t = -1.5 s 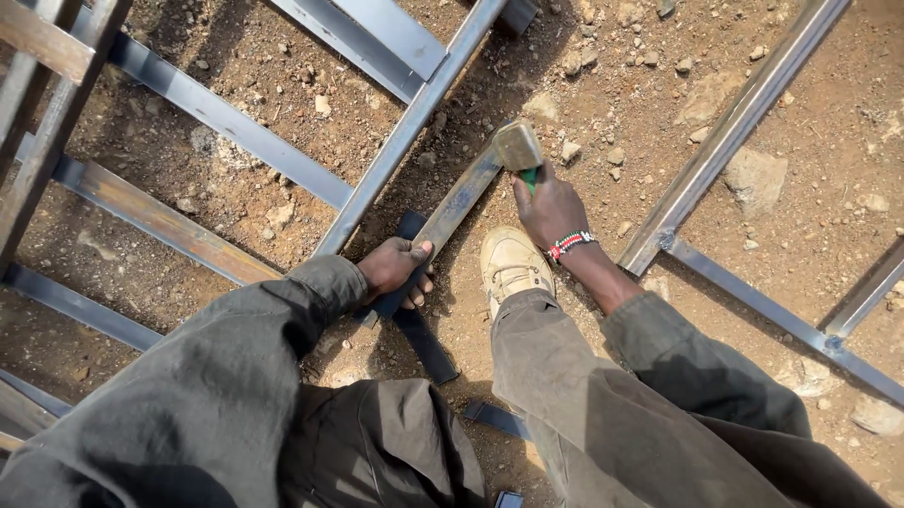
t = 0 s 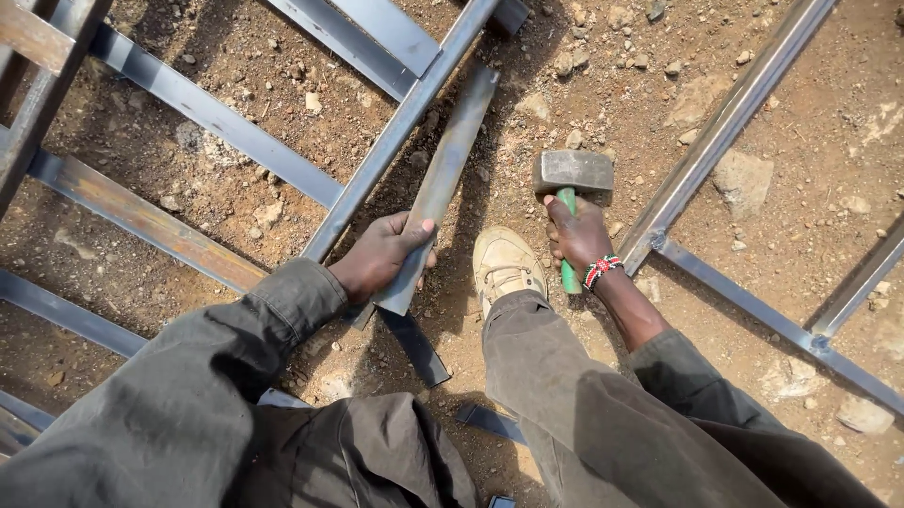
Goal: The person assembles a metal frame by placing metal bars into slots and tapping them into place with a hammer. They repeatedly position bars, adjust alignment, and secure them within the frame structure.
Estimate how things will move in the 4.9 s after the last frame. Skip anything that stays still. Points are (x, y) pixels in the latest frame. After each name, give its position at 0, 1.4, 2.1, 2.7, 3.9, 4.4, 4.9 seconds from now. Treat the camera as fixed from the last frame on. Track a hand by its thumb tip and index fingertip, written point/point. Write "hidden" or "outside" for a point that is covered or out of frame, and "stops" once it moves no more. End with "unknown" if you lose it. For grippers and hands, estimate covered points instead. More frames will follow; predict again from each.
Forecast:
club hammer with green handle: (571, 192) (539, 113) (550, 126) (556, 177) (552, 196) (552, 196) (560, 185)
short flat steel bar with rust patches: (442, 186) (439, 172) (450, 189) (471, 152) (362, 180) (441, 174) (484, 161)
left hand: (434, 222)/(434, 241) (420, 222)/(416, 246) (421, 232)/(430, 264) (423, 233)/(430, 228) (259, 164)/(201, 78) (374, 216)/(378, 207) (437, 236)/(437, 250)
right hand: (549, 197)/(548, 213) (532, 154)/(534, 153) (544, 158)/(545, 167) (544, 200)/(550, 208) (433, 223)/(451, 237) (508, 137)/(535, 121) (552, 195)/(590, 197)

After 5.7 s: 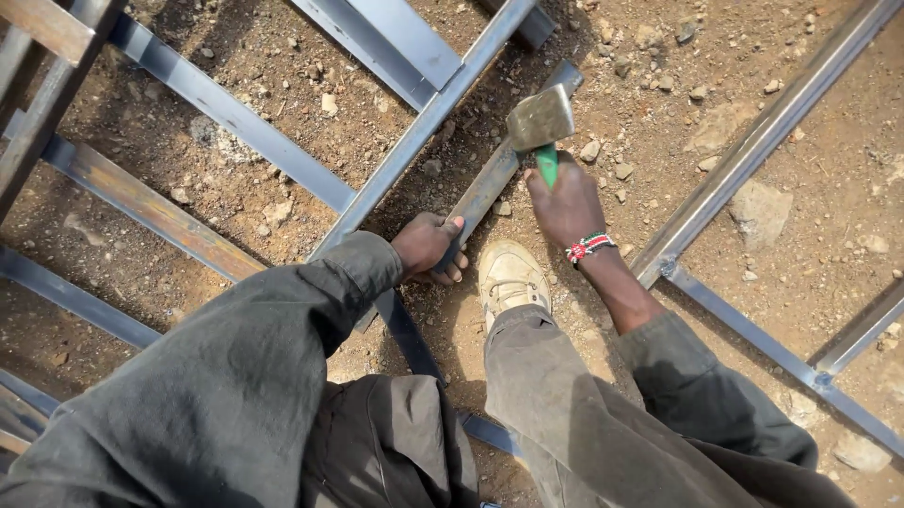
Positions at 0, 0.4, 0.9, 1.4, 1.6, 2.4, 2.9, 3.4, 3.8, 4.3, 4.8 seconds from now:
club hammer with green handle: (544, 137) (582, 156) (584, 165) (552, 145) (577, 187) (586, 206) (588, 190) (533, 184) (587, 213) (591, 220) (588, 210)
short flat steel bar with rust patches: (497, 172) (505, 161) (494, 159) (489, 158) (499, 145) (536, 171) (473, 199) (469, 201) (480, 180) (504, 165) (488, 189)
left hand: (462, 218)/(466, 251) (463, 221)/(459, 243) (458, 216)/(467, 244) (451, 215)/(462, 245) (452, 219)/(448, 225) (386, 204)/(406, 169) (434, 254)/(432, 285) (426, 260)/(427, 284) (422, 251)/(411, 264) (416, 242)/(411, 228) (446, 266)/(439, 276)
right hand: (538, 181)/(541, 187) (553, 194)/(553, 201) (567, 200)/(567, 207) (536, 176)/(536, 184) (560, 216)/(559, 221) (569, 244)/(591, 229) (572, 213)/(573, 209) (522, 203)/(516, 215) (569, 226)/(572, 238) (577, 235)/(574, 248) (568, 232)/(573, 240)

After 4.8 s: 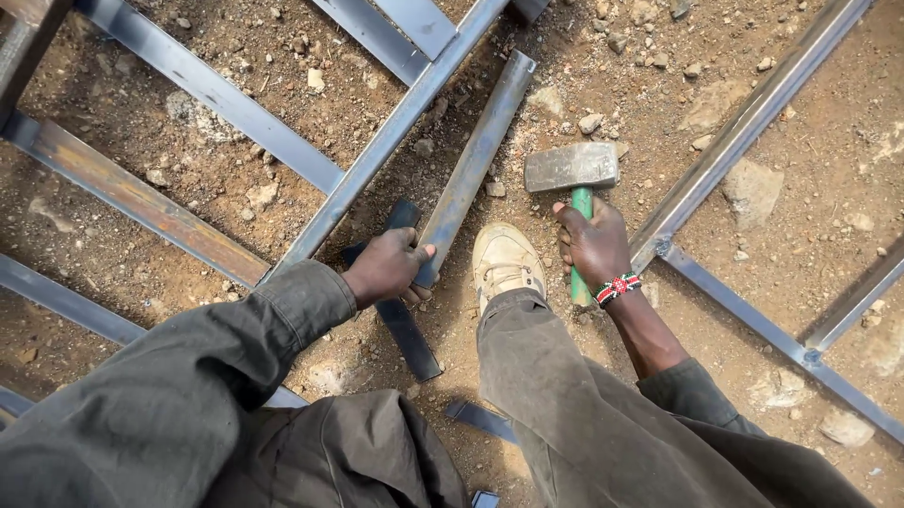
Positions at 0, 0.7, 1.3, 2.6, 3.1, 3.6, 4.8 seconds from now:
club hammer with green handle: (576, 186) (564, 158) stops
short flat steel bar with rust patches: (475, 167) (479, 169) (379, 151) (265, 118) (266, 117) (189, 83) (173, 83)
left hand: (433, 247)/(427, 258) (412, 229)/(413, 254) (130, 95)/(130, 88) outside/(32, 1) outside/(13, 18) (83, 56)/(117, 65) (152, 65)/(168, 51)
right hand: (557, 208)/(563, 216) (565, 187)/(598, 178) (445, 211)/(466, 180) (336, 183)/(353, 152) (335, 185)/(356, 150) (264, 177)/(290, 131) (235, 135)/(229, 125)

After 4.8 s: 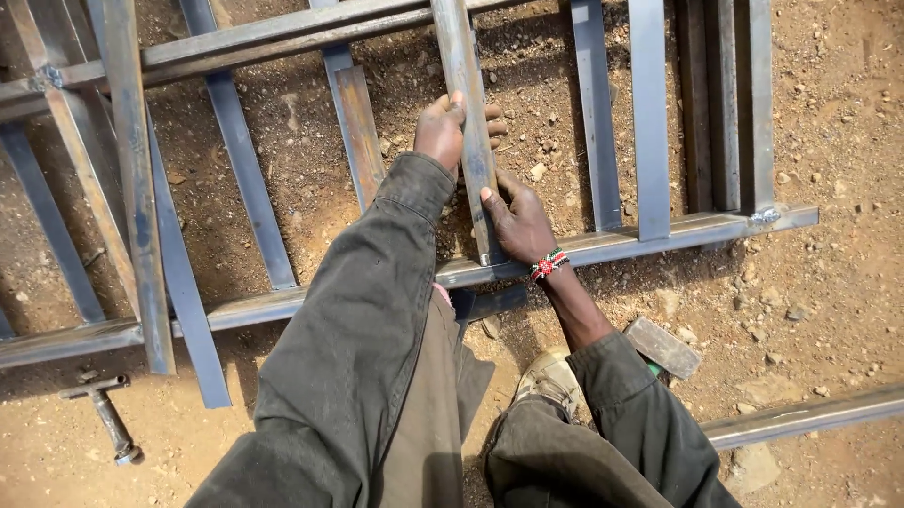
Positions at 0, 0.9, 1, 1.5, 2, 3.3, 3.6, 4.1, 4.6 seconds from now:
short flat steel bar with rust patches: (468, 124) (469, 125) (470, 125) (469, 124) (470, 125) (469, 156) stops
long dark rusty flat steel bar: (127, 113) (127, 113) (127, 113) (127, 113) (127, 113) (94, 54) (59, 99) (15, 152) outside
left hand: (458, 97)/(472, 93) (456, 94)/(473, 97) (457, 95)/(473, 97) (458, 95)/(478, 98) (460, 93)/(476, 99) (201, 239)/(147, 242) (195, 250)/(159, 246) (250, 241)/(238, 211) (374, 152)/(382, 131)
right hand: (482, 189)/(477, 174) (483, 193)/(476, 202) (484, 193)/(476, 199) (485, 192)/(477, 202) (486, 191)/(478, 204) (504, 181)/(512, 180) (510, 178)/(521, 178) (487, 236)/(500, 227) (262, 357)/(290, 353)

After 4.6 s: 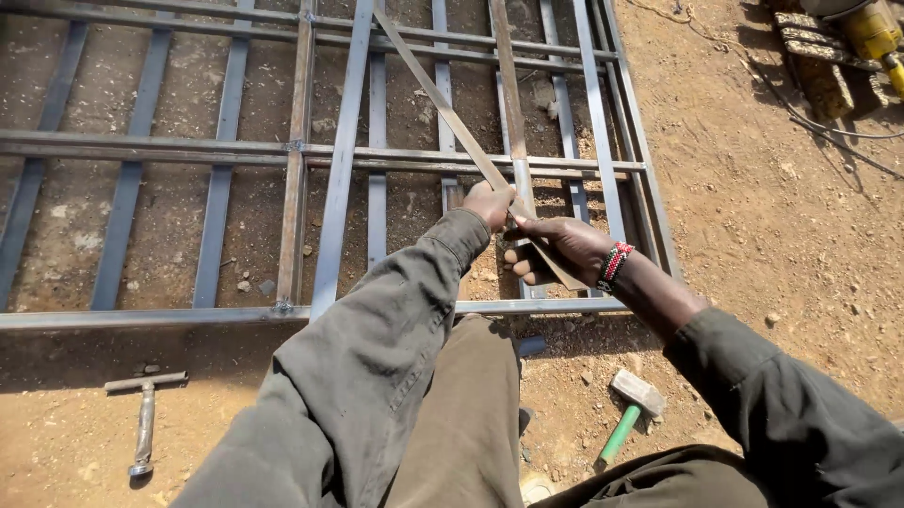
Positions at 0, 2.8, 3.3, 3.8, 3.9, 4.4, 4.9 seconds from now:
long dark rusty flat steel bar: (449, 120) (169, 212) (162, 217) (185, 223) (175, 223) (196, 216) (189, 244)
right hand: (517, 222)/(509, 239) (377, 240)/(410, 236) (385, 259)/(398, 245) (409, 254)/(415, 245) (417, 251)/(422, 243) (408, 265)/(421, 257) (394, 350)/(406, 334)

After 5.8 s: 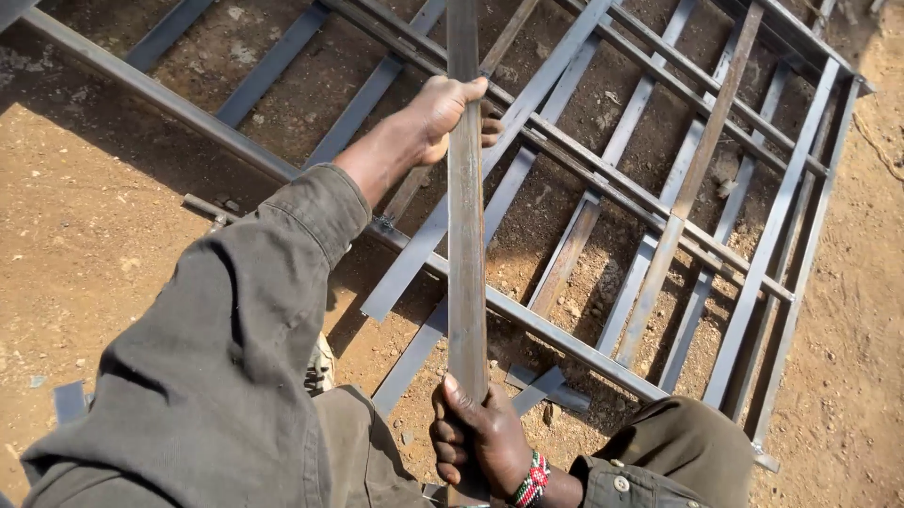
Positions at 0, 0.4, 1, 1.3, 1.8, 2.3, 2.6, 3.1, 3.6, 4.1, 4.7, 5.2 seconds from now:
long dark rusty flat steel bar: (465, 141) (648, 133) (647, 137) (633, 138) (625, 140) (619, 144) (623, 143) (617, 166) stops
long blue-grey flat steel bar: (523, 110) (523, 110) (523, 110) (523, 110) (523, 110) (523, 110) (523, 110) (512, 135) (510, 143) (525, 146) (539, 152) (559, 158)
left hand: (486, 82)/(489, 97) (586, 271)/(581, 257) (544, 289)/(540, 289) (537, 278)/(536, 281) (518, 259)/(513, 265) (510, 262)/(502, 262) (506, 251)/(505, 252) (450, 221)/(449, 207) (473, 226)/(474, 222) (482, 236)/(490, 227) (491, 247)/(487, 220) (523, 229)/(518, 236)
right hand: (443, 380)/(448, 414) (514, 315)/(511, 337) (506, 329)/(562, 317) (559, 314)/(579, 292) (547, 286)/(558, 275) (554, 291)/(556, 273) (539, 288)/(557, 279) (502, 287)/(498, 253) (420, 302)/(430, 307) (428, 297)/(430, 313) (445, 295)/(447, 313) (481, 270)/(464, 288)

